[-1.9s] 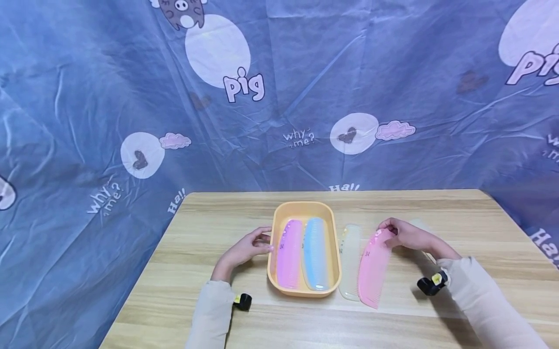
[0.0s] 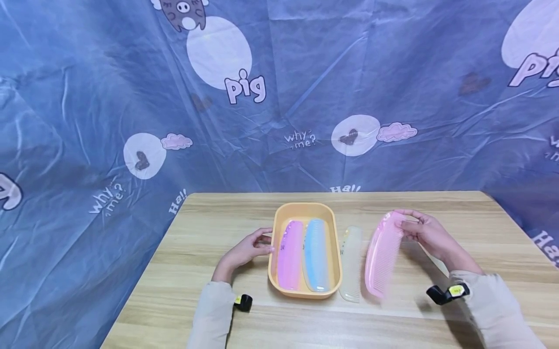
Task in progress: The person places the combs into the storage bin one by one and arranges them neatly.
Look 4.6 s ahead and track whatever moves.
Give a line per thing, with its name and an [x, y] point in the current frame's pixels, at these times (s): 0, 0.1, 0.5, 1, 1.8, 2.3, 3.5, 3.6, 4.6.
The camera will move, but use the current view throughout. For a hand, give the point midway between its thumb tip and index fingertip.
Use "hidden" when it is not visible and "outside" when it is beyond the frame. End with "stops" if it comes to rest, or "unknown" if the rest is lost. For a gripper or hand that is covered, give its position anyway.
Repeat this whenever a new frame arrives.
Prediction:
light pink comb: [382, 254] [381, 252] [377, 243] [365, 236] [335, 239] [324, 245] [319, 249] [319, 249] [317, 256]

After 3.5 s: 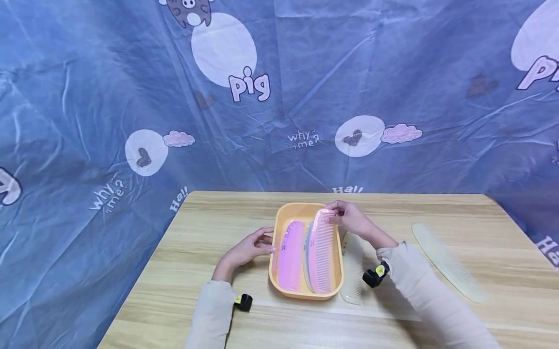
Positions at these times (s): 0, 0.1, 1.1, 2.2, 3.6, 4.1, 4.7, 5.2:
right hand: [332, 217] [332, 217] [330, 217] [347, 215] [362, 230] [363, 234] [364, 239] [369, 239]

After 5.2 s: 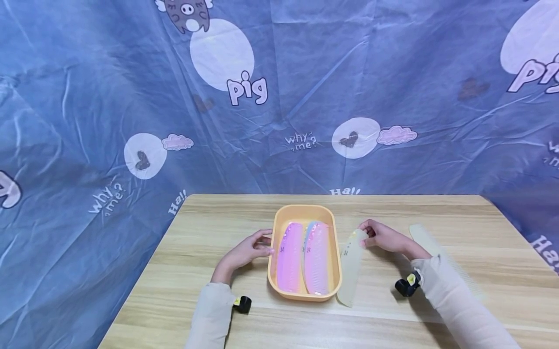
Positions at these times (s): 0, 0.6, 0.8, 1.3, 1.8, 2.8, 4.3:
pale cream translucent comb: [350, 267] [353, 266] [355, 266] [360, 265] [365, 257] [360, 247] [328, 237]
right hand: [366, 239] [374, 239] [376, 239] [377, 232] [384, 224] [381, 214] [349, 203]

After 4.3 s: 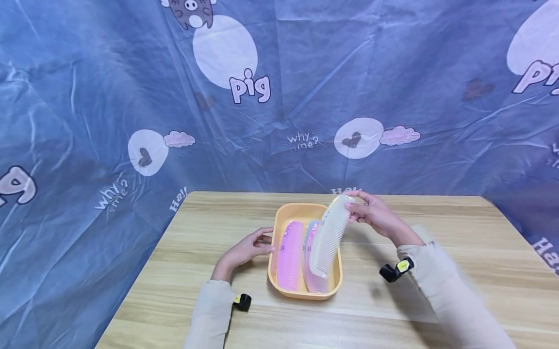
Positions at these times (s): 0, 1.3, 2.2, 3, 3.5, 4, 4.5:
pale cream translucent comb: [328, 236] [303, 241] [296, 248] [292, 249] [289, 250] [289, 251] [291, 256]
right hand: [351, 202] [324, 208] [315, 216] [308, 219] [307, 220] stops

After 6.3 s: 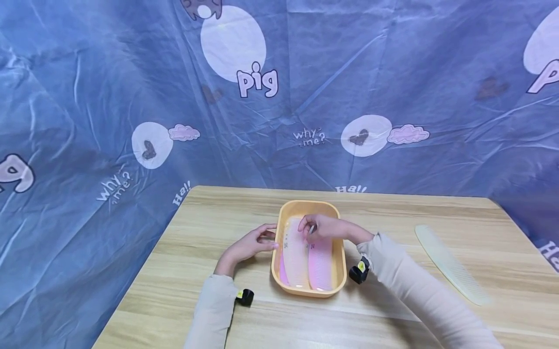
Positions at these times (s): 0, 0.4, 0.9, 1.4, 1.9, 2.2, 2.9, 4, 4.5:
right hand: [311, 240] [307, 254] [306, 258] [303, 255] [303, 251] [304, 251] [310, 257] [314, 259] [313, 262]

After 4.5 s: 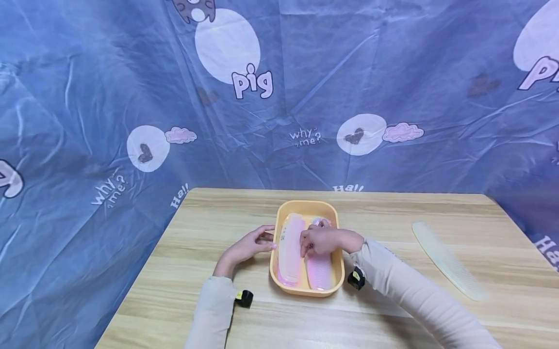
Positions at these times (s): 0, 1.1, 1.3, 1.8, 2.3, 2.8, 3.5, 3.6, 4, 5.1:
right hand: [311, 261] [314, 264] [314, 264] [316, 257] [307, 237] [304, 234] [305, 236] [305, 234] [310, 227] [379, 202]

